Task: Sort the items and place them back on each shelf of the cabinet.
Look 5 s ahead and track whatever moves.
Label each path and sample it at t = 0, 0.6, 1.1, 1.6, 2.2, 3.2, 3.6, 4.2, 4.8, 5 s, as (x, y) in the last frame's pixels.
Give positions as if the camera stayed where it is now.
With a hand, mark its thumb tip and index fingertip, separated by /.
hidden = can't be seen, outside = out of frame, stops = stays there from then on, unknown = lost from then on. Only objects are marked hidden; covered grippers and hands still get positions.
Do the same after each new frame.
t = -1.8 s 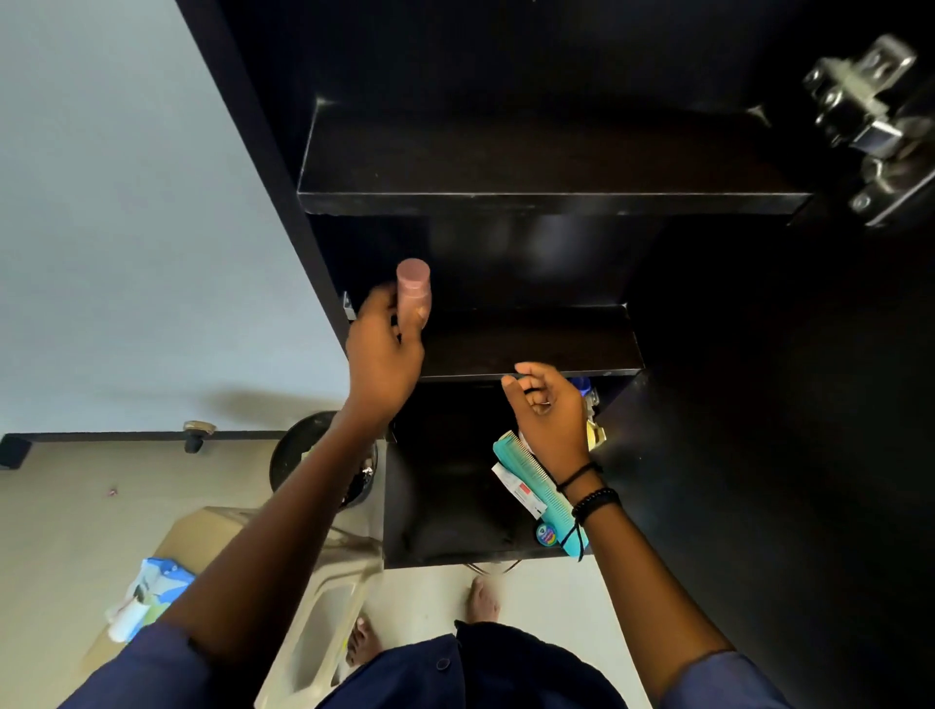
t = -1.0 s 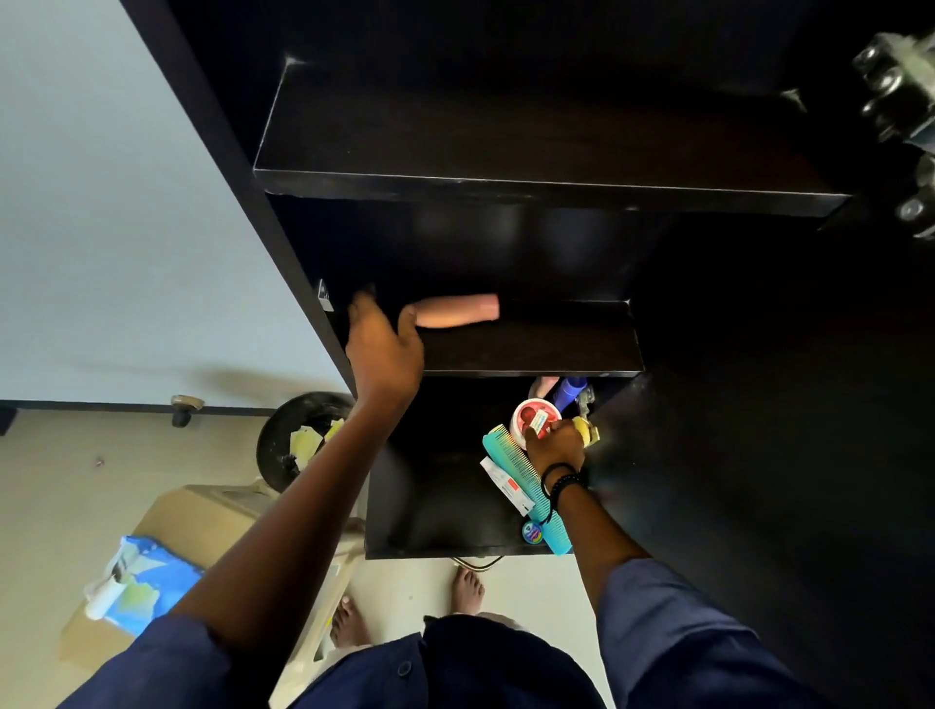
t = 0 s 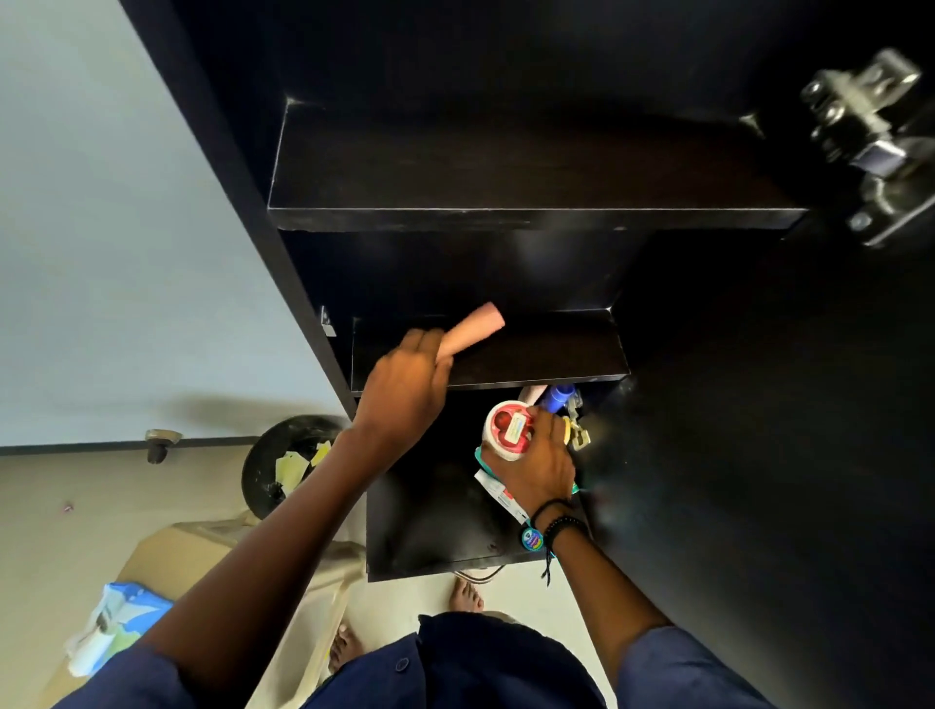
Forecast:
peach squeeze bottle: (465, 335) (358, 154) hidden hidden hidden hidden hidden hidden hidden hidden
pink and white cream jar: (510, 430) (561, 286) hidden hidden hidden hidden hidden hidden hidden hidden
teal comb: (486, 462) (486, 462) (486, 462) (486, 462) (486, 462) (486, 462) (486, 462) (514, 475) (509, 456) (513, 464)
left hand: (446, 359)/(442, 333) (381, 210)/(345, 108) unknown
right hand: (479, 447)/(525, 411) (489, 312)/(611, 202) unknown

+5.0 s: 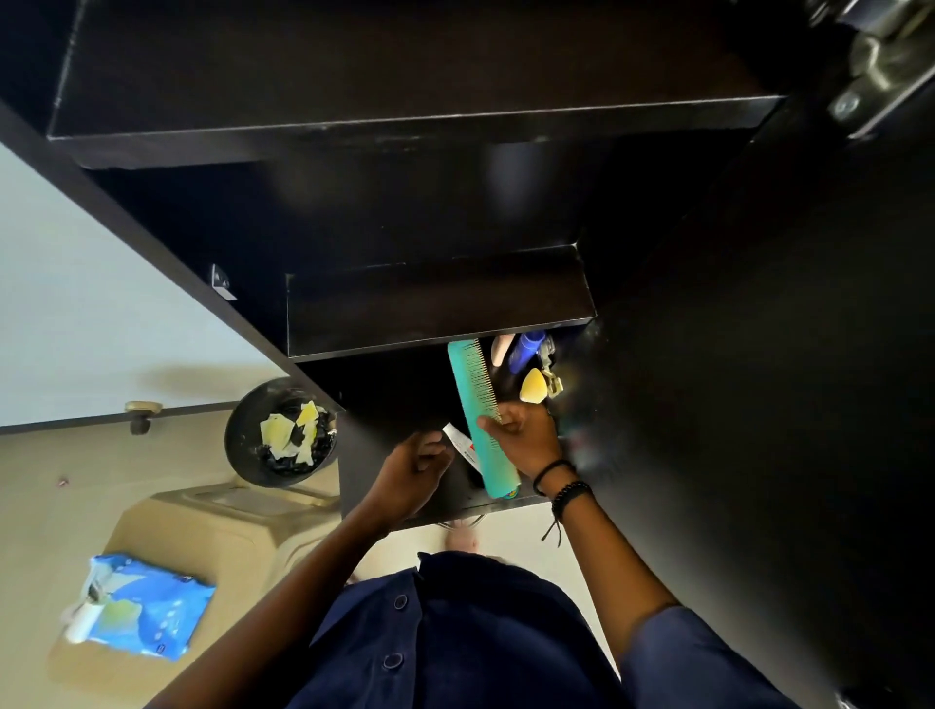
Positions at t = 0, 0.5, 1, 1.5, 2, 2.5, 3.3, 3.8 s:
teal comb: (481, 418) (411, 461) (380, 402) (460, 166) outside outside stops
cream comb: hidden (462, 453) (422, 409) (543, 178) (583, 14) (480, 42) stops
blue lotion bottle: (524, 351) (524, 351) (524, 351) (524, 351) (524, 351) (524, 351) (521, 353) (505, 354)
left hand: (450, 453)/(448, 438) (404, 470)/(412, 465) (359, 397)/(383, 348) (385, 336)/(368, 189) (363, 12)/outside (447, 145)/(470, 72) (505, 362)/(509, 344) (495, 354)/(483, 347)
right hand: (476, 423)/(484, 424) (458, 458)/(456, 450) (433, 407)/(415, 379) (480, 188)/(483, 167) outside/(495, 51) (545, 147)/(542, 158) (530, 360)/(530, 344) (510, 364)/(512, 348)

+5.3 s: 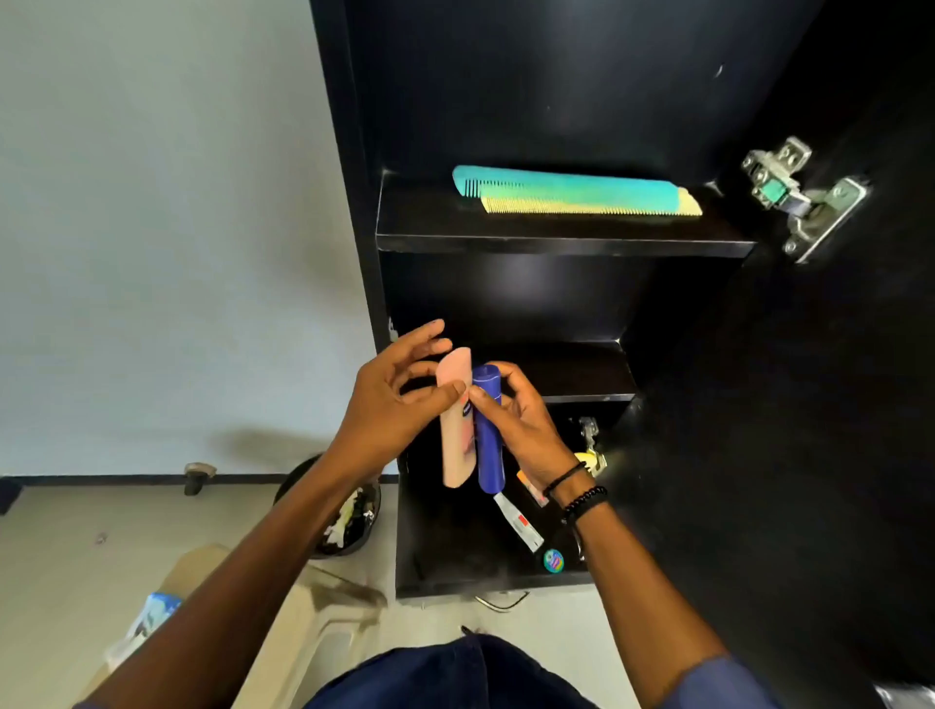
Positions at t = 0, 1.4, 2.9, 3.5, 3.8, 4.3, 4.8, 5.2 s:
flat pink lotion bottle: (456, 417) (408, 116) (411, 308) (415, 323) stops
blue lotion bottle: (488, 430) (488, 138) (434, 315) stops
yellow squeeze bottle: (586, 463) (586, 463) (586, 463) (586, 463) (586, 458) (542, 453) (485, 478) (470, 470)
left hand: (458, 385)/(445, 324) (445, 157)/(383, 63) (445, 366)/(405, 304) (481, 440)/(471, 395) (507, 485)/(510, 442) (518, 486)/(510, 457) (492, 492)/(474, 477) (479, 483)/(458, 463)
right hand: (471, 393)/(472, 371) (479, 122)/(510, 67) (433, 339)/(454, 299) (529, 416)/(551, 392) (583, 482)/(598, 453) (541, 461)/(541, 454) (521, 516)/(531, 512) (519, 518)/(525, 521)

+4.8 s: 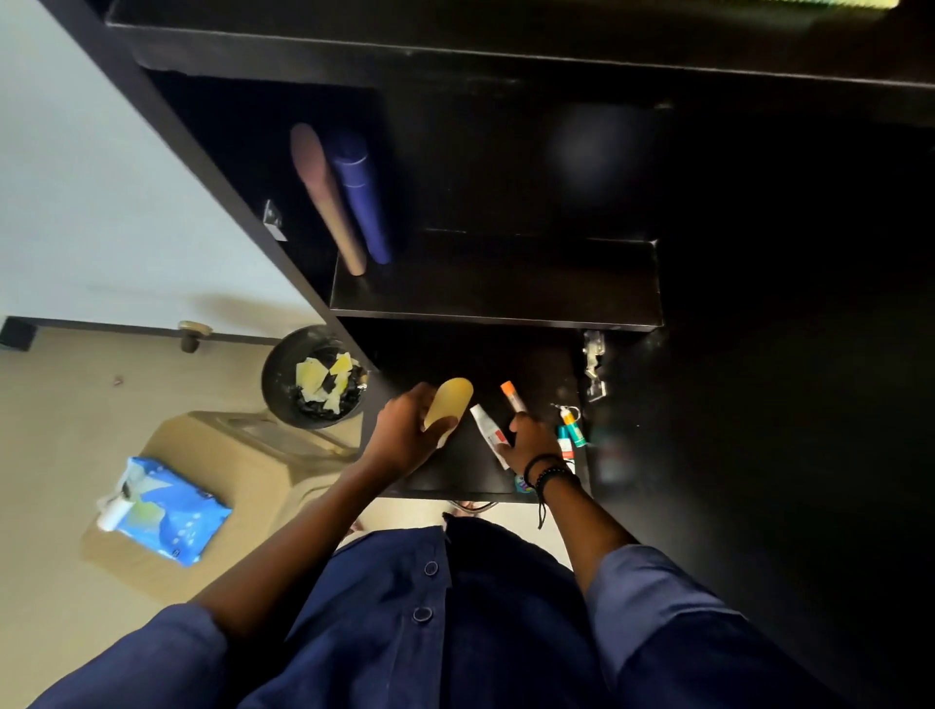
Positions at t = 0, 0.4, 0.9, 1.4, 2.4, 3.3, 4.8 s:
yellow squeeze bottle: (447, 406) (419, 405) (295, 328) hidden outside stops
flat white ointment tube: (489, 434) (481, 426) (457, 343) (448, 7) (475, 241) (489, 253) (489, 253)
white tube with teal cap: (567, 452) (567, 452) (567, 452) (567, 452) (567, 452) (565, 446) (503, 343)
green keychain inhaler: (573, 428) (573, 428) (573, 428) (573, 428) (573, 428) (573, 428) (563, 373)
left hand: (456, 420)/(439, 397) (433, 419)/(413, 389) (353, 347)/(316, 260) outside (257, 76)/outside (479, 447)/(482, 412) (476, 363)/(487, 366)
right hand: (495, 437)/(509, 432) (494, 437)/(502, 440) (481, 331)/(474, 323) (554, 45)/outside (495, 239)/(509, 217) (560, 460)/(576, 451) (541, 368)/(539, 355)

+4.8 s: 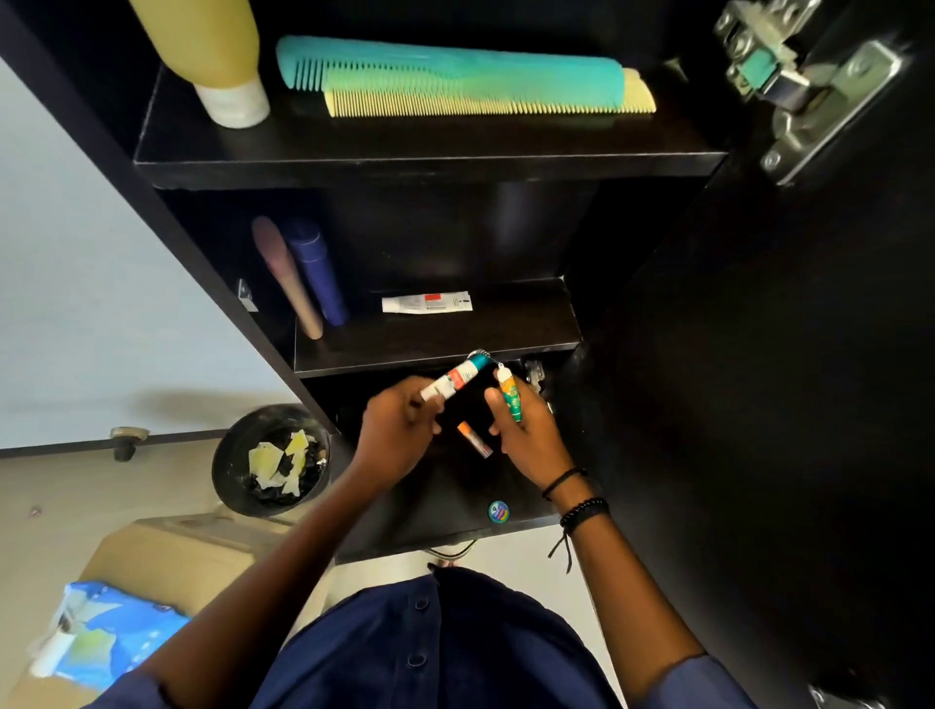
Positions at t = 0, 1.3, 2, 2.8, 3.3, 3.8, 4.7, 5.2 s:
white tube with teal cap: (454, 379) (415, 298) stops
green keychain inhaler: (510, 395) (496, 303) stops
orange-capped lip balm: (475, 439) (475, 439) (475, 439) (466, 427) (379, 366) (308, 203) (397, 26) (454, 58)
small round blue-green tin: (498, 512) (498, 512) (498, 504) (505, 454) (451, 358) (439, 171) (441, 100) (440, 96)
left hand: (434, 399)/(443, 399) (419, 355)/(404, 303) (456, 471)/(471, 434) (468, 452)/(469, 441) (395, 390)/(379, 351) (332, 254)/(283, 167) (371, 70)/outside (382, 80)/outside
right hand: (491, 392)/(487, 383) (489, 320)/(508, 283) (481, 512)/(498, 479) (492, 465)/(504, 444) (430, 370)/(455, 341) (405, 196)/(445, 147) (413, 115)/(441, 63) (426, 112)/(447, 50)

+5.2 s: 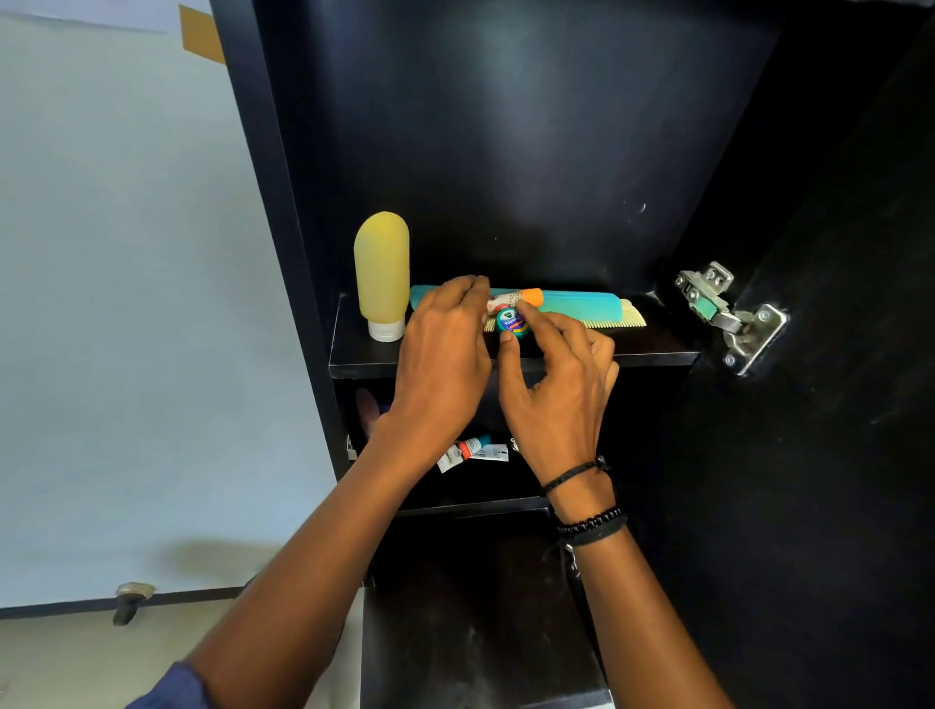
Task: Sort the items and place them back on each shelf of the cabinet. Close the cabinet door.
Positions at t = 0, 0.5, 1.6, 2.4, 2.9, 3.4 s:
black cabinet door: (811, 460) (811, 460) outside (883, 555) (687, 540) (526, 438)
left hand: (478, 316)/(479, 274) (472, 336)/(479, 286) outside/(581, 642) outside outside (233, 694)/(242, 648)
right hand: (506, 334)/(518, 302) (503, 344)/(534, 303) outside outside outside (338, 640)/(357, 675)

